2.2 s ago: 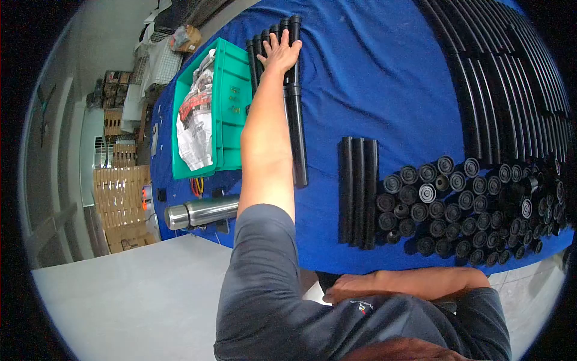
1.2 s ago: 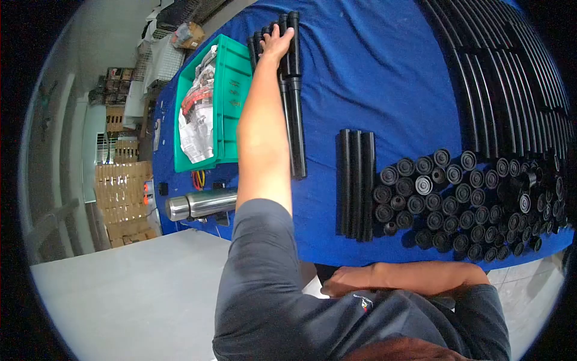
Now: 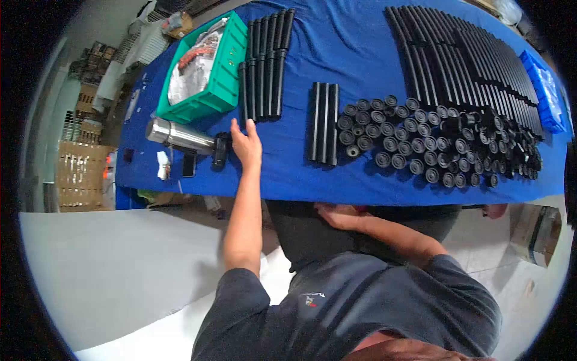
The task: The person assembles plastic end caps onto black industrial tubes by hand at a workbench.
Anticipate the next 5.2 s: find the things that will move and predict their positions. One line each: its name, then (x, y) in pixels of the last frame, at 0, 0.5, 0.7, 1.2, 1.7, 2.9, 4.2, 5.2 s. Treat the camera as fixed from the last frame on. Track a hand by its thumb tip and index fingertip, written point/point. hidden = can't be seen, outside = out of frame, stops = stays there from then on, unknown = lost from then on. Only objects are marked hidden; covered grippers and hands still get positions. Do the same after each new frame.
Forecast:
left hand: (249, 120)/(233, 120) (252, 119)/(236, 118) (252, 119)/(235, 118) (254, 119)/(236, 118) (257, 119)/(238, 118) (255, 121)/(241, 118) (242, 126)/(230, 123) (276, 135)/(269, 125)
right hand: (320, 216)/(320, 207) (358, 212)/(361, 203) (359, 220)/(363, 207) (386, 189)/(386, 178) (386, 215)/(385, 203) (340, 237)/(341, 234) (458, 154)/(474, 155) (395, 190)/(407, 183)

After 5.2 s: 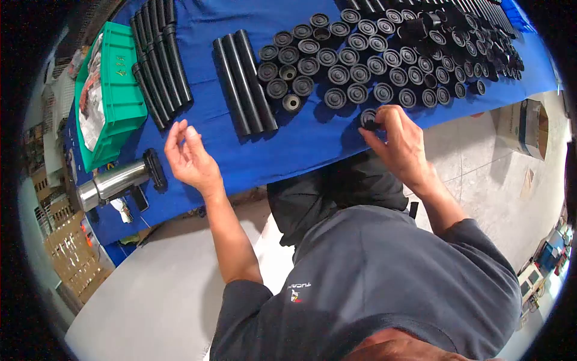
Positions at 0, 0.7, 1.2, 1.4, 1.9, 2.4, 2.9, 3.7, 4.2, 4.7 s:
black plastic tube: (232, 87) (225, 89) (205, 135) (232, 163) (255, 165) (275, 162) (282, 167) (281, 178) (282, 179) (253, 168)
left hand: (189, 131)/(176, 123) (228, 102)/(206, 83) (211, 129)/(191, 113) (232, 160)/(214, 150) (249, 173)/(226, 155) (260, 176)/(257, 157) (266, 182)/(267, 169) (274, 202)/(270, 187) (280, 201)/(280, 188) (226, 172)/(238, 157)
right hand: (365, 133)/(378, 120) (336, 191)/(345, 181) (299, 194)/(291, 173) (281, 186)/(256, 155) (286, 177)/(267, 152) (289, 174)/(270, 142) (294, 177)/(278, 155) (296, 183)/(280, 163) (298, 191)/(283, 167) (295, 191)/(269, 154)

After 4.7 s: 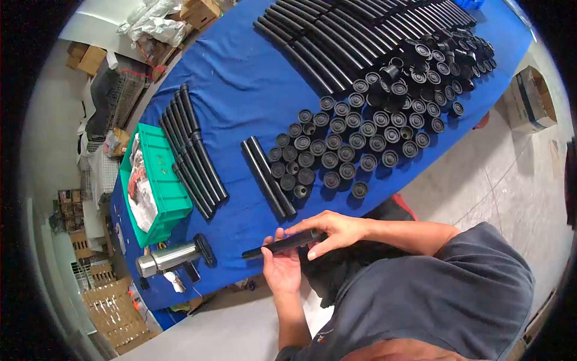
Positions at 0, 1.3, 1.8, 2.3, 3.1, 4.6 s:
black plastic tube: (279, 245) (302, 240) (271, 263) (277, 258) (280, 257) (279, 251)
round black end cap: (360, 190) (360, 190) (360, 190) (360, 190) (337, 229) (333, 233)
left hand: (260, 249)/(269, 237) (301, 262)/(298, 244) (296, 278)/(291, 262) (279, 269)/(276, 246) (291, 261)/(279, 240) (306, 243)/(295, 234)
right hand: (310, 257)/(288, 233) (308, 244)/(306, 237) (307, 242)/(305, 241) (361, 214)/(366, 198) (343, 238)/(332, 217) (331, 243)/(322, 226)

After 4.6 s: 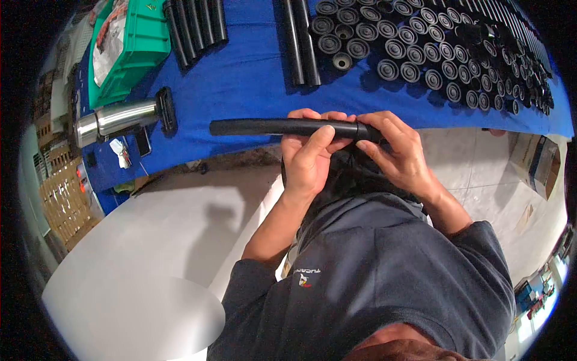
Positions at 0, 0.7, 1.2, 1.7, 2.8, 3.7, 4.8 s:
black plastic tube: (284, 127) (299, 114) (300, 115) (303, 115) (299, 103) (298, 103) (290, 107)
round black end cap: (369, 133) (378, 121) (379, 123) (379, 125) (373, 112) (369, 123) (365, 122)
left hand: (328, 130)/(317, 112) (277, 119)/(276, 100) (277, 120)/(278, 101) (278, 121)/(275, 100) (268, 113)/(263, 95) (276, 108)/(273, 88) (271, 110)/(268, 93)
right hand: (362, 144)/(362, 117) (360, 132)/(362, 112) (361, 131)/(363, 109) (369, 147)/(364, 104) (353, 122)/(354, 104) (349, 129)/(351, 104) (346, 132)/(348, 110)

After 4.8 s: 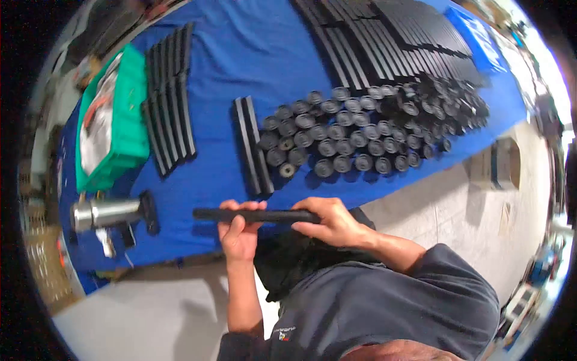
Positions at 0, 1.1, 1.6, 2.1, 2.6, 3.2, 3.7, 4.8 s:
black plastic tube: (252, 215) (253, 215) (252, 212) (258, 209) (272, 224) (191, 61) (197, 57) (197, 43)
round black end cap: (310, 217) (312, 220) (313, 217) (316, 208) (325, 211) (201, 20) hidden (200, 21)
left hand: (238, 219)/(234, 205) (241, 216)/(238, 200) (242, 219)/(238, 201) (229, 218)/(227, 200) (270, 244)/(271, 221) (199, 59)/(185, 39) (204, 37)/(199, 26) (176, 49)/(170, 40)
right hand: (297, 228)/(296, 210) (298, 230)/(296, 209) (299, 231)/(298, 215) (303, 218)/(301, 204) (313, 223)/(309, 210) (319, 212)/(305, 198) (320, 215)/(310, 204) (318, 207)/(309, 203)

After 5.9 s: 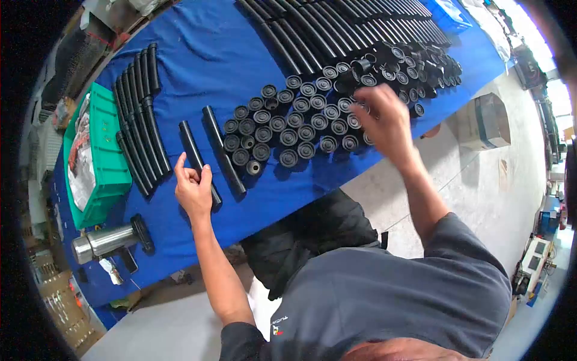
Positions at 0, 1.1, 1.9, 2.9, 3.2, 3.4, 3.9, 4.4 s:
black plastic tube: (199, 162) (200, 164) (196, 169) (186, 187) (248, 240) (276, 249) (280, 251) (241, 258)
round black end cap: hidden (313, 180) (324, 170) (310, 177) stops
left hand: (206, 166)/(185, 154) (207, 166)/(187, 157) (204, 173)/(184, 178) (192, 195)/(174, 184) (255, 268)/(251, 247) (278, 276)/(275, 257) (273, 268)/(283, 260) (234, 266)/(230, 249)
right hand: (351, 112)/(358, 96) (314, 189)/(308, 165) (321, 178)/(317, 156) (331, 188)/(330, 163) (288, 258)/(262, 211) (281, 257)/(258, 236) (289, 250)/(280, 242) (297, 269)/(266, 235)

